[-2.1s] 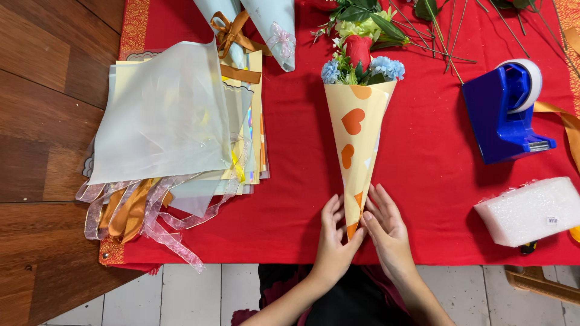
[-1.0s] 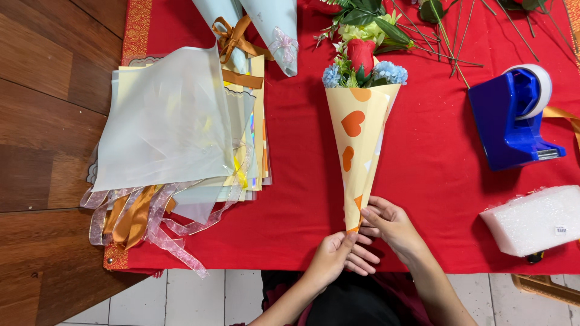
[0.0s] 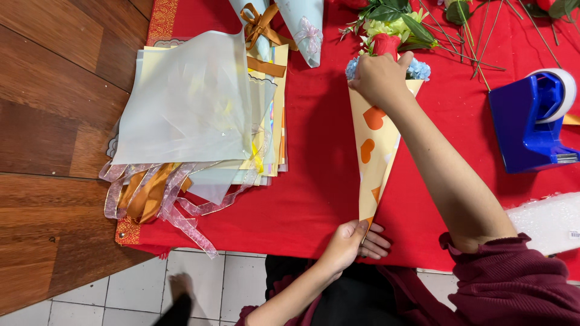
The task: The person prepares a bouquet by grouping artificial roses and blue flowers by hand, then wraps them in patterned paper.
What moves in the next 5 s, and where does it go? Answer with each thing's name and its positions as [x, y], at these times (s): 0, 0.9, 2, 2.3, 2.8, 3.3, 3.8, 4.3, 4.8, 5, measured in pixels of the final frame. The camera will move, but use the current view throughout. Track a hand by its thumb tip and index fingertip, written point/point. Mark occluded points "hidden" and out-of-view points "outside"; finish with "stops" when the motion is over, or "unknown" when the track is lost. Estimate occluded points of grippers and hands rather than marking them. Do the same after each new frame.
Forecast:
left hand: [367, 219]/[382, 231] [359, 238]/[364, 248] [379, 173]/[359, 126] [379, 173]/[358, 126] [375, 216]/[348, 176] [364, 209]/[355, 177] [371, 207]/[360, 176] [363, 228]/[349, 196] [374, 238]/[378, 239] [374, 240]/[378, 241]
right hand: [350, 83]/[365, 80] [452, 88]/[446, 85] [367, 139]/[407, 107] [368, 143]/[407, 113] [386, 202]/[406, 173] [375, 207]/[393, 179] [367, 206]/[388, 176] [381, 198]/[395, 173] [384, 204]/[397, 178] [381, 206]/[390, 182]

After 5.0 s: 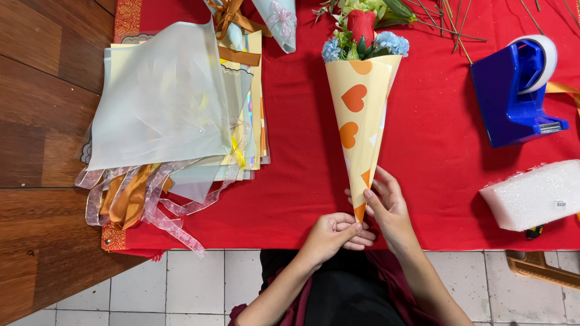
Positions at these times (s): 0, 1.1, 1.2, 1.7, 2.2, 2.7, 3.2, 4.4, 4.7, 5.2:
left hand: [362, 225]/[367, 226] [358, 222]/[351, 219] [357, 220]/[349, 217] [361, 211]/[366, 207] [352, 205]/[357, 192] [355, 209]/[348, 189] [339, 166]/[332, 144] [365, 105]/[326, 70] [358, 102]/[323, 72] [347, 134]/[327, 108]
right hand: [366, 191]/[375, 165] [357, 196]/[362, 173] [357, 195]/[361, 172] [373, 188]/[371, 176] [361, 195]/[370, 170] [374, 185]/[375, 168] [380, 162]/[380, 147] [385, 79]/[401, 50] [388, 79]/[406, 50] [385, 123]/[394, 104]

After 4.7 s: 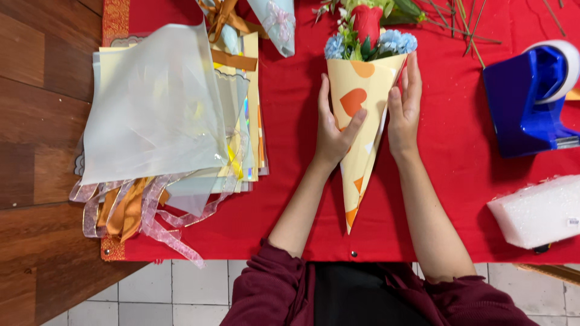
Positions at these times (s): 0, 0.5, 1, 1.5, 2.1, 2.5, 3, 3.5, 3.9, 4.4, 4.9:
left hand: [361, 113]/[324, 79] [348, 147]/[328, 119] [364, 158]/[331, 126] [365, 211]/[344, 174] [376, 222]/[360, 183] [355, 212]/[345, 179] [344, 227]/[341, 200] [363, 221]/[356, 199] [364, 221]/[357, 202] [362, 221]/[356, 205] [363, 223]/[347, 200]
right hand: [393, 89]/[414, 57] [389, 135]/[399, 114] [371, 147]/[385, 123] [370, 192]/[381, 164] [360, 194]/[370, 163] [379, 187]/[378, 171] [356, 227]/[360, 228] [365, 226]/[366, 230] [366, 227]/[370, 227] [363, 244]/[370, 239] [364, 238]/[368, 228]

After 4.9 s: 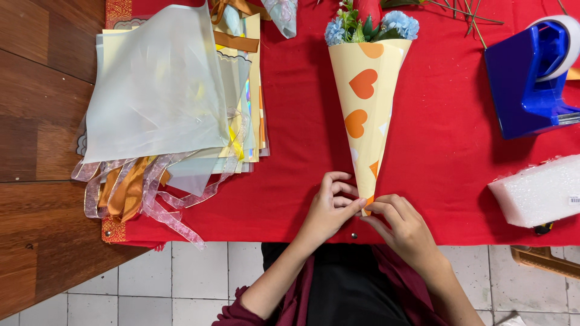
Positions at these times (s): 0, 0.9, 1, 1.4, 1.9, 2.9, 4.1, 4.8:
flower bouquet in heart-patterned paper cone: [370, 90] [363, 89] [362, 88] [365, 85] [461, 93] [416, 67] [369, 96] [370, 95]
left hand: [364, 201]/[349, 180] [370, 91]/[324, 61] [368, 91]/[325, 59] [367, 93]/[324, 54] [398, 188]/[323, 115] [389, 160]/[321, 118] [378, 180]/[355, 144] [375, 178]/[356, 144]
right hand: [366, 217]/[370, 205] [376, 81]/[407, 61] [376, 81]/[410, 56] [379, 87]/[420, 49] [423, 171]/[520, 88] [394, 142]/[500, 60] [417, 42]/[410, 28] [404, 48]/[404, 47]

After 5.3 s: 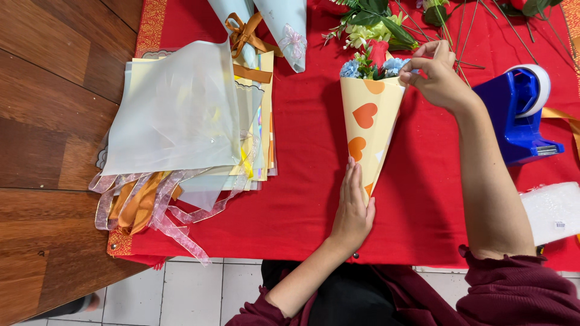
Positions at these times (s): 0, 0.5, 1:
left hand: [372, 197]/[358, 165] [380, 198]/[353, 165] [372, 197]/[345, 166]
right hand: [401, 76]/[403, 79] [430, 106]/[439, 94] [419, 117]/[424, 104]

